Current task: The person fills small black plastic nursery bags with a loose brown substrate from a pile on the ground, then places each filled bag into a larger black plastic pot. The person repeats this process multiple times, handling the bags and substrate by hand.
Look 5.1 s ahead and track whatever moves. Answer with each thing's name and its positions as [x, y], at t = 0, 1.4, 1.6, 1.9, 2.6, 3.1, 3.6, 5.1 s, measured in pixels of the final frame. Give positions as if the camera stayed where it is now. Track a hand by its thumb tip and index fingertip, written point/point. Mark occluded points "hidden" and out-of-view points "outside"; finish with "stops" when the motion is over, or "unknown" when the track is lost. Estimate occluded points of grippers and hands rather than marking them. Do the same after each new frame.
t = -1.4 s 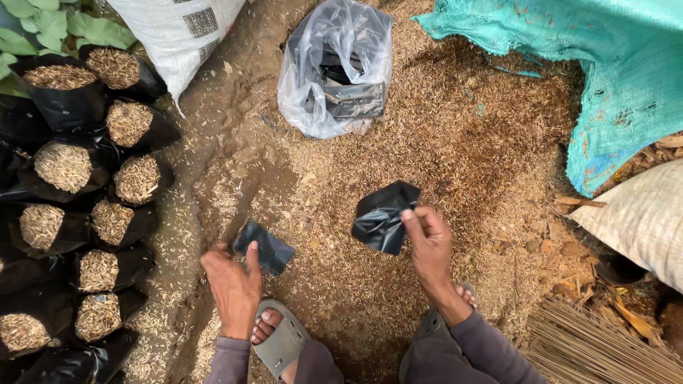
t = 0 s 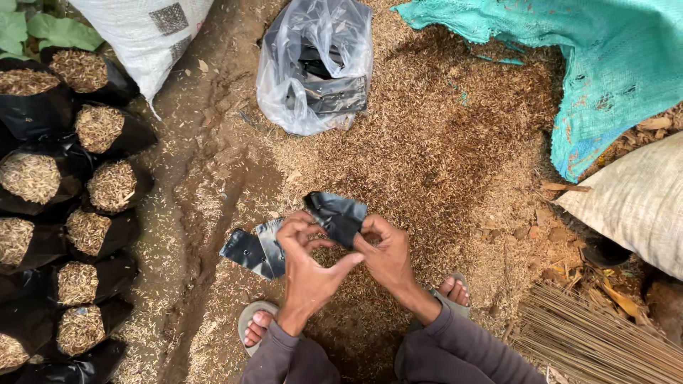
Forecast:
small black nursery bag: [336, 217] [366, 214] [367, 218] [366, 222] [348, 205] [340, 197] [357, 197] [346, 202]
left hand: [353, 252]/[307, 226] [345, 228]/[343, 217] [354, 230]/[353, 214] [345, 220]/[344, 205] [334, 204]/[332, 192] [342, 207]/[335, 188] [347, 215]/[339, 202] [324, 226]/[337, 209]
right hand: [355, 234]/[354, 235] [361, 243]/[363, 226] [369, 241]/[376, 223] [452, 184]/[459, 164] [402, 237]/[404, 197] [368, 224]/[376, 197] [362, 220]/[370, 194] [377, 218]/[370, 206]

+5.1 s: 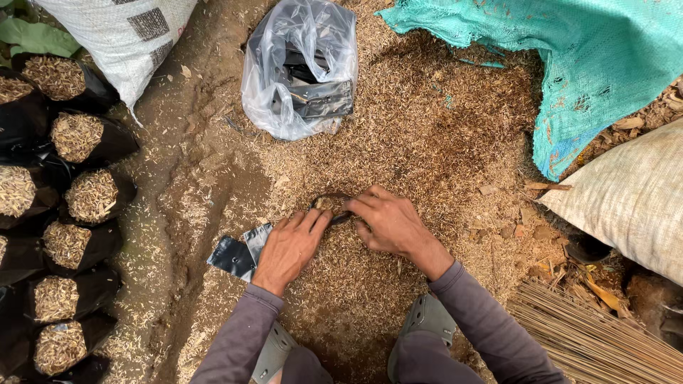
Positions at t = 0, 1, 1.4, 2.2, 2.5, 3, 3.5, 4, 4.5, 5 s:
left hand: [311, 231]/[323, 214] [302, 217]/[311, 207] [301, 221]/[312, 214] [313, 228]/[317, 222] [308, 232]/[314, 221] [314, 225]/[312, 219] [300, 203]/[307, 202] [313, 223]/[313, 231] [312, 234]/[311, 243] [320, 215]/[308, 181]
right hand: [363, 221]/[356, 209] [348, 218]/[344, 215] [346, 221]/[348, 216] [344, 206]/[333, 204] [334, 213]/[331, 210] [336, 213]/[328, 218] [362, 225]/[369, 201] [326, 228]/[317, 193] [339, 218]/[328, 213] [347, 213]/[333, 193]

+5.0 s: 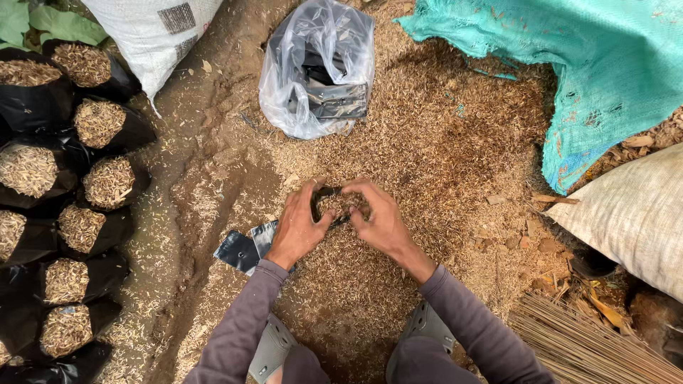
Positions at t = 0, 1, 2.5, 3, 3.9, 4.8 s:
small black nursery bag: [336, 204] [337, 209] [331, 210] [335, 204] [326, 211] outside
left hand: [331, 213]/[321, 178] [331, 213]/[328, 196] [329, 214]/[310, 201] [321, 208]/[327, 180] [317, 221]/[306, 205] outside
right hand: [358, 213]/[346, 191] [351, 202]/[344, 193] [350, 210]/[335, 184] [338, 203]/[337, 178] [335, 203]/[328, 181] [355, 236]/[342, 225]

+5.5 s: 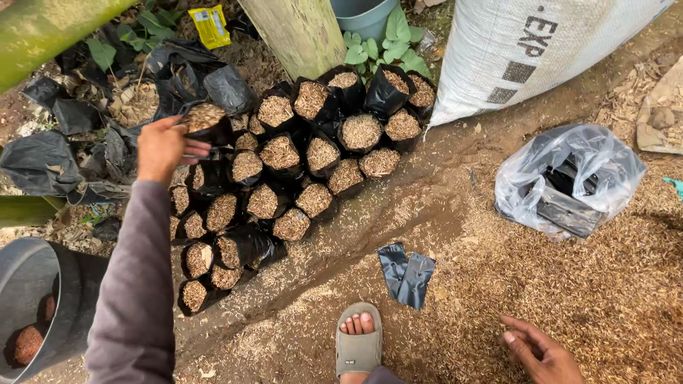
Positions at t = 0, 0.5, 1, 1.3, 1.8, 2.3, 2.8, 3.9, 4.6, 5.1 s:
small black nursery bag: [205, 123] [233, 132] [270, 129] hidden hidden hidden hidden hidden hidden hidden
small black nursery bag: [416, 281] [416, 281] [416, 281] [424, 268] [449, 288] [525, 310] [515, 314] [518, 315] [497, 306] [529, 314]
left hand: [180, 126]/[185, 116] [232, 134]/[220, 125] [290, 169]/[286, 165] [424, 309]/[439, 284] [447, 288]/[447, 286] [520, 328]/[510, 325] [521, 334]/[510, 328] [519, 326]/[513, 323] [502, 290]/[484, 306] [532, 329]/[517, 327]
right hand: [509, 337]/[501, 321] [507, 338]/[503, 324] [497, 332]/[496, 329] [499, 339]/[494, 329] [496, 329]/[503, 315] [528, 330]/[524, 325] [552, 335]/[537, 331] [536, 327]/[532, 325] [508, 338]/[530, 323] [541, 331]/[563, 318]

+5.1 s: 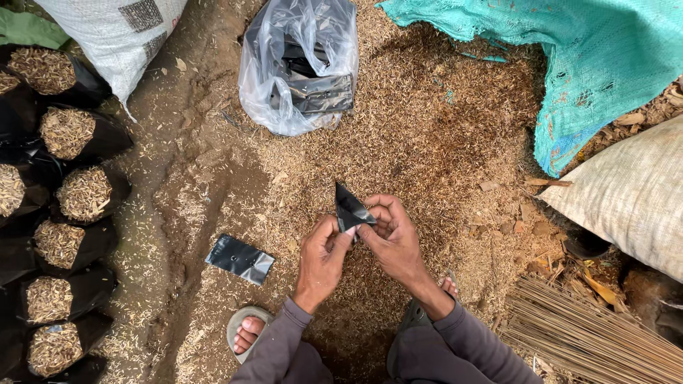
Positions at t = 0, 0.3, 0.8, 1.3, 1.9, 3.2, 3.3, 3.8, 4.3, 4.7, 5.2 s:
small black nursery bag: [351, 210] [352, 222] [352, 223] [334, 216] [343, 188] [362, 171] [368, 173] [352, 178] [354, 186] [348, 185] [342, 185]
left hand: [353, 232]/[344, 241] [323, 234]/[314, 234] [327, 234]/[320, 224] [321, 221]/[317, 204] [333, 188]/[328, 174] [360, 207]/[362, 210] [362, 206]/[361, 209] [347, 207]/[342, 197] [339, 204]/[334, 195] [329, 190]/[325, 179] [320, 195]/[312, 179]
right hand: [360, 228]/[364, 203] [381, 221]/[389, 201] [382, 223]/[382, 200] [455, 131]/[493, 105] [386, 206]/[384, 183] [386, 199]/[392, 189] [384, 197]/[394, 185] [371, 202]/[374, 186] [377, 212]/[367, 191] [367, 215]/[356, 188] [352, 162]/[347, 150]

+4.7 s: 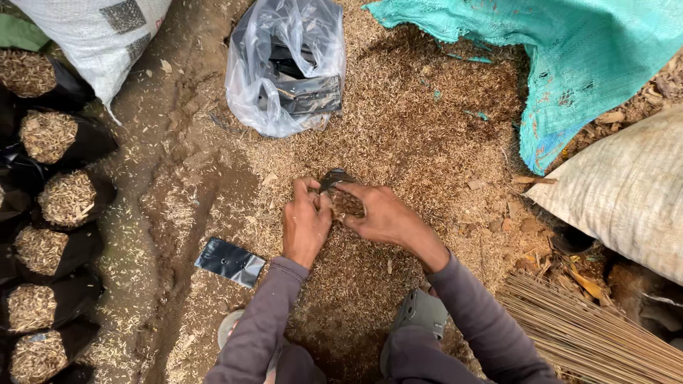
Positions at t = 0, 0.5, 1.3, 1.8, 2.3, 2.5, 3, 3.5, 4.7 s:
small black nursery bag: [338, 192] [332, 192] [331, 197] [325, 186] [331, 194] [322, 198] [324, 205] [322, 197] [317, 204]
left hand: [320, 197]/[316, 186] [311, 202]/[303, 187] [315, 205]/[303, 190] [316, 207]/[301, 194] [321, 210]/[299, 182] [322, 212]/[302, 188] [318, 211]/[310, 188] [311, 201]/[301, 188] [311, 227]/[307, 229]
right hand: [357, 221]/[346, 195] [342, 169]/[337, 157] [343, 225]/[334, 188] [340, 197]/[332, 190] [348, 206]/[347, 176] [342, 201]/[340, 175] [341, 217]/[339, 215] [342, 199]/[342, 177] [347, 204]/[334, 191]

